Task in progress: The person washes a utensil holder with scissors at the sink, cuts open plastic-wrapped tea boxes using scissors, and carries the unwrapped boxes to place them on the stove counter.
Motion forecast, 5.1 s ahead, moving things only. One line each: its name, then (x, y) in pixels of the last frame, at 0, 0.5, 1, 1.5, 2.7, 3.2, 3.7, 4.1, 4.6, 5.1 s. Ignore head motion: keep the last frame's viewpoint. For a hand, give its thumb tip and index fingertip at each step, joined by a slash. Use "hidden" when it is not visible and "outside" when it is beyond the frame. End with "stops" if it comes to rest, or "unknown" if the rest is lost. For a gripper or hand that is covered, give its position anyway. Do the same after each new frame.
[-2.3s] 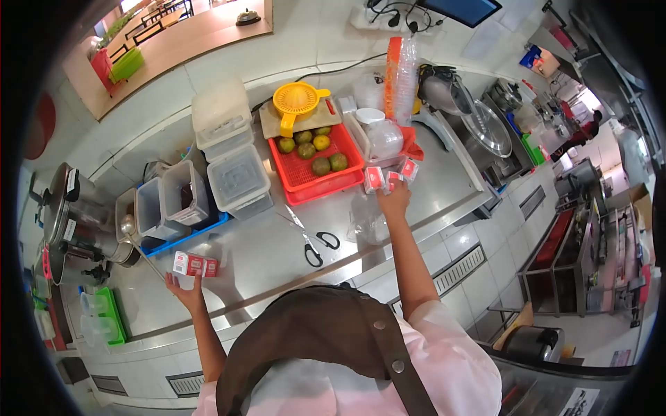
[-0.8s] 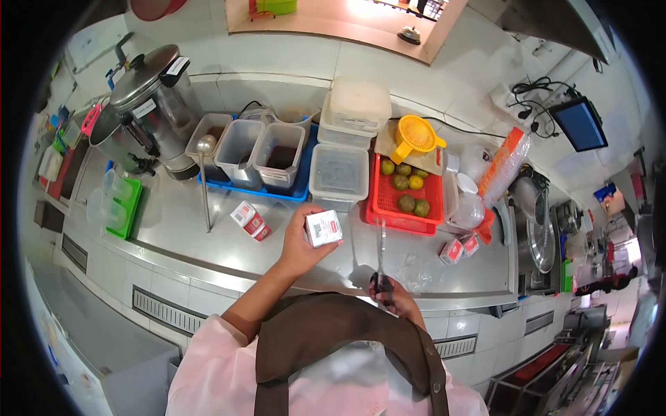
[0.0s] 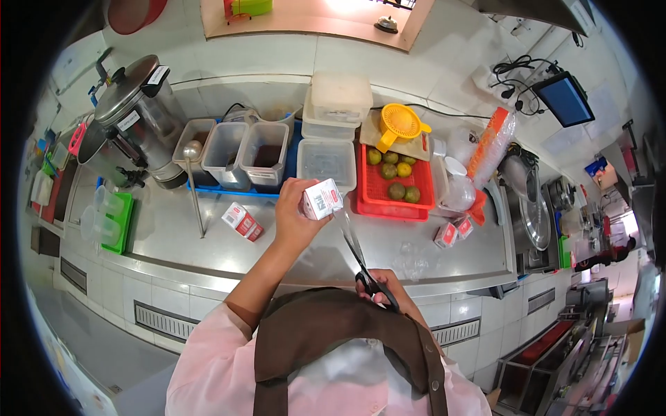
black-handled scissors: (361, 265) (390, 244) (364, 257) stops
red and white tea box: (323, 200) (331, 225) (347, 230) (351, 243) (343, 248) (342, 255) (341, 259) (340, 262) (338, 273) (345, 259)
left hand: (333, 210)/(316, 185) (340, 245)/(328, 207) (350, 249)/(344, 227) (345, 254)/(350, 238) (345, 258)/(341, 233) (343, 262)/(344, 239) (343, 263)/(344, 244) (340, 266)/(344, 250) (344, 287)/(330, 250) (347, 266)/(344, 237)
right hand: (374, 301)/(365, 293) (385, 277)/(386, 267) (367, 261)/(378, 247) (353, 250)/(360, 241) (353, 249)/(361, 247) (351, 255)/(357, 254) (352, 257)/(354, 252) (351, 258)/(357, 258) (377, 254)/(380, 251) (367, 247)/(367, 246)

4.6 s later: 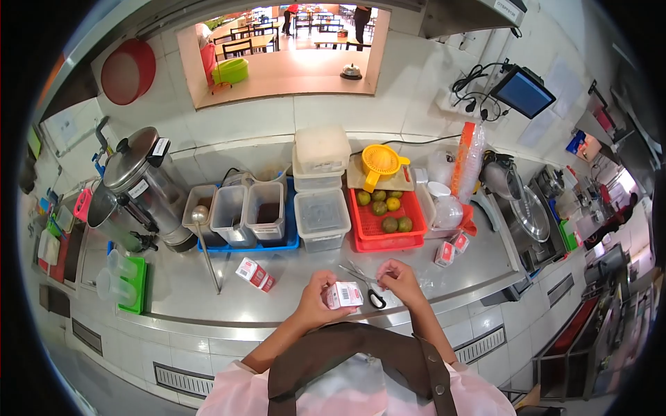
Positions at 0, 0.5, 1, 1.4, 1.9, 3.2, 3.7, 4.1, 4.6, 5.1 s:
black-handled scissors: (366, 285) (366, 285) (366, 285) (366, 285) (366, 285) (366, 285) (366, 285) (370, 286) (366, 288) (386, 282)
red and white tea box: (344, 295) (349, 283) (345, 294) (339, 280) (325, 278) (252, 308) stops
red and white tea box: (444, 254) (444, 254) (444, 254) (444, 254) (444, 254) (448, 253) (419, 237) (349, 274) (322, 270) (298, 256)
clear plastic wrapper: hidden hidden (367, 282) (365, 282) (377, 285) (421, 280) stops
left hand: (353, 310)/(336, 281) (353, 293)/(347, 269) (333, 291)/(349, 277) (321, 268)/(338, 270) (319, 276)/(330, 263) (266, 308)/(243, 300) (317, 308)/(304, 288) (358, 286)/(346, 267) (332, 274)/(320, 262) (319, 265)/(289, 244)
right hand: (379, 280)/(381, 277) (367, 273)/(367, 273) (375, 267)/(371, 270) (378, 270)/(374, 271) (381, 271)/(383, 269) (438, 267)/(459, 259) (417, 244)/(425, 237) (379, 286)/(383, 273) (379, 301)/(385, 291) (407, 295)/(375, 307)

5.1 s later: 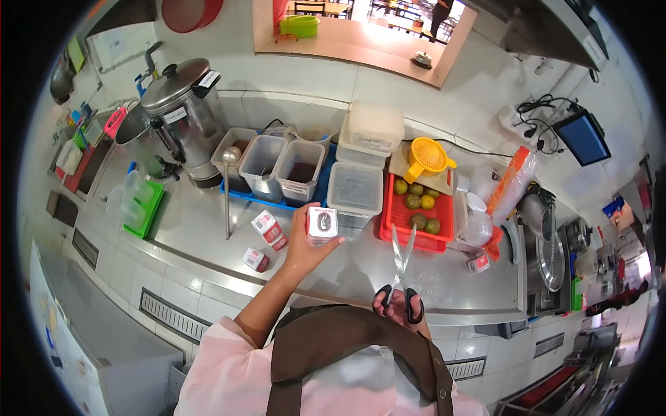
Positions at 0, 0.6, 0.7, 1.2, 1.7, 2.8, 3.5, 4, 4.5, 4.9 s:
black-handled scissors: (400, 279) (380, 285) (380, 286) (369, 288) (397, 256) (397, 278) (379, 290) (382, 287) (385, 286) (383, 276)
red and white tea box: (322, 225) (340, 224) (338, 221) (335, 222) (361, 244) (354, 230) (347, 220) (352, 220) (354, 219) (359, 230)
left hand: (340, 241)/(316, 209) (342, 243)/(339, 202) (337, 239)/(334, 199) (328, 239)/(333, 204) (374, 263)/(351, 229) (360, 244)/(343, 217) (350, 233)/(331, 203) (351, 233)/(337, 204) (346, 230)/(339, 203) (351, 241)/(347, 215)
right hand: (419, 300)/(382, 301) (391, 320)/(377, 311) (391, 321)/(378, 311) (377, 322)/(374, 314) (363, 289)/(381, 267) (398, 305)/(391, 304) (380, 314)/(380, 316) (381, 311)/(381, 314) (383, 308)/(384, 314) (382, 301)/(379, 306)

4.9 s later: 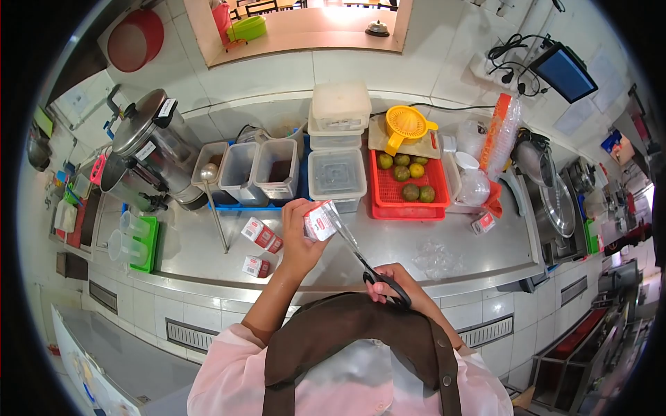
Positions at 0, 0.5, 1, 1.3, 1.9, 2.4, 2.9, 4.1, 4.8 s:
black-handled scissors: (364, 263) (403, 263) (363, 253) stops
red and white tea box: (321, 222) (333, 246) (342, 268) (356, 281) (361, 286) (358, 259) (361, 253) (343, 229) (407, 244)
clear plastic wrapper: hidden hidden hidden hidden hidden hidden hidden (361, 244) (330, 235)
left hand: (330, 231)/(318, 206) (344, 261)/(341, 233) (355, 282)/(344, 259) (365, 295)/(355, 273) (368, 302)/(365, 279) (368, 272)/(349, 257) (368, 265)/(360, 238) (319, 217)/(342, 210) (324, 225)/(331, 233)
right hand: (371, 288)/(374, 292) (389, 265)/(395, 267) (372, 268)/(376, 256) (363, 289)/(364, 275) (368, 291)/(372, 285) (370, 264)/(382, 261) (370, 255)/(377, 254) (366, 260)/(370, 250) (390, 254)/(416, 233)

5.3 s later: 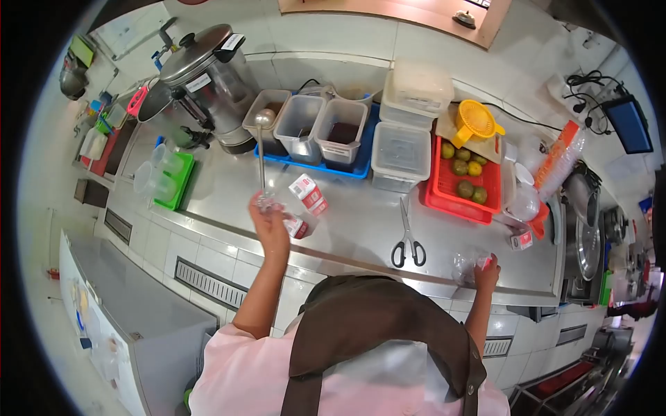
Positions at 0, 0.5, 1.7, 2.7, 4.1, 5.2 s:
black-handled scissors: (407, 239) (407, 239) (407, 239) (407, 239) (458, 285) (436, 274)
red and white tea box: (485, 264) (491, 268) (328, 219) stops
red and white tea box: (521, 240) (521, 240) (521, 240) (481, 245) (399, 194) (403, 191)
clear plastic wrapper: (267, 204) (299, 218) (441, 250) hidden (467, 258) (467, 258)
left hand: (279, 210)/(264, 192) (315, 222)/(319, 211) (457, 263)/(473, 241) (465, 269)/(481, 236) (417, 215)/(410, 178) (413, 205)/(418, 171)
right hand: (478, 266)/(494, 254) (491, 264)/(511, 257) (463, 256)/(466, 242) (503, 242)/(487, 241) (446, 318)/(442, 304) (429, 309)/(429, 307)

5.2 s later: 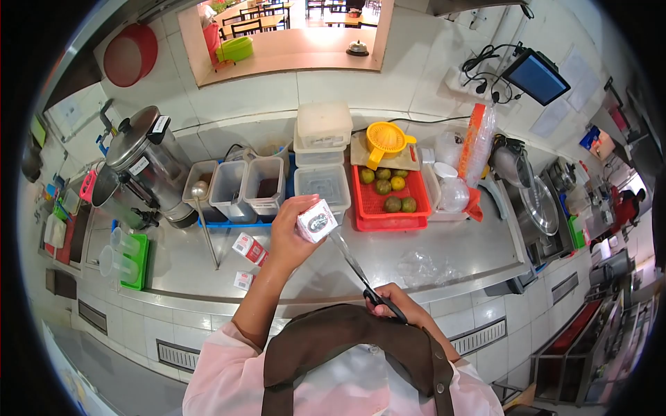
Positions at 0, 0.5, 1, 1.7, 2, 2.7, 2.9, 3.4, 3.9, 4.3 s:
black-handled scissors: (364, 281) (368, 283) (384, 267) (384, 261) stops
red and white tea box: (316, 222) (325, 225) (331, 233) (402, 293) (395, 299) (386, 303) (391, 305) (394, 296) (372, 280) (362, 275)
left hand: (324, 230)/(316, 201) (333, 236)/(328, 212) (342, 251)/(329, 219) (365, 283)/(361, 264) (367, 293)/(370, 266) (366, 289)/(367, 272) (367, 290)/(367, 268) (367, 273)/(383, 274) (355, 277)/(366, 266) (351, 272)/(361, 263)
right hand: (370, 312)/(374, 311) (372, 312)/(378, 311) (376, 283)/(385, 289) (393, 293)/(396, 279) (385, 297)/(389, 296) (392, 310)/(394, 304) (396, 301)/(403, 293) (400, 277)/(396, 277) stops

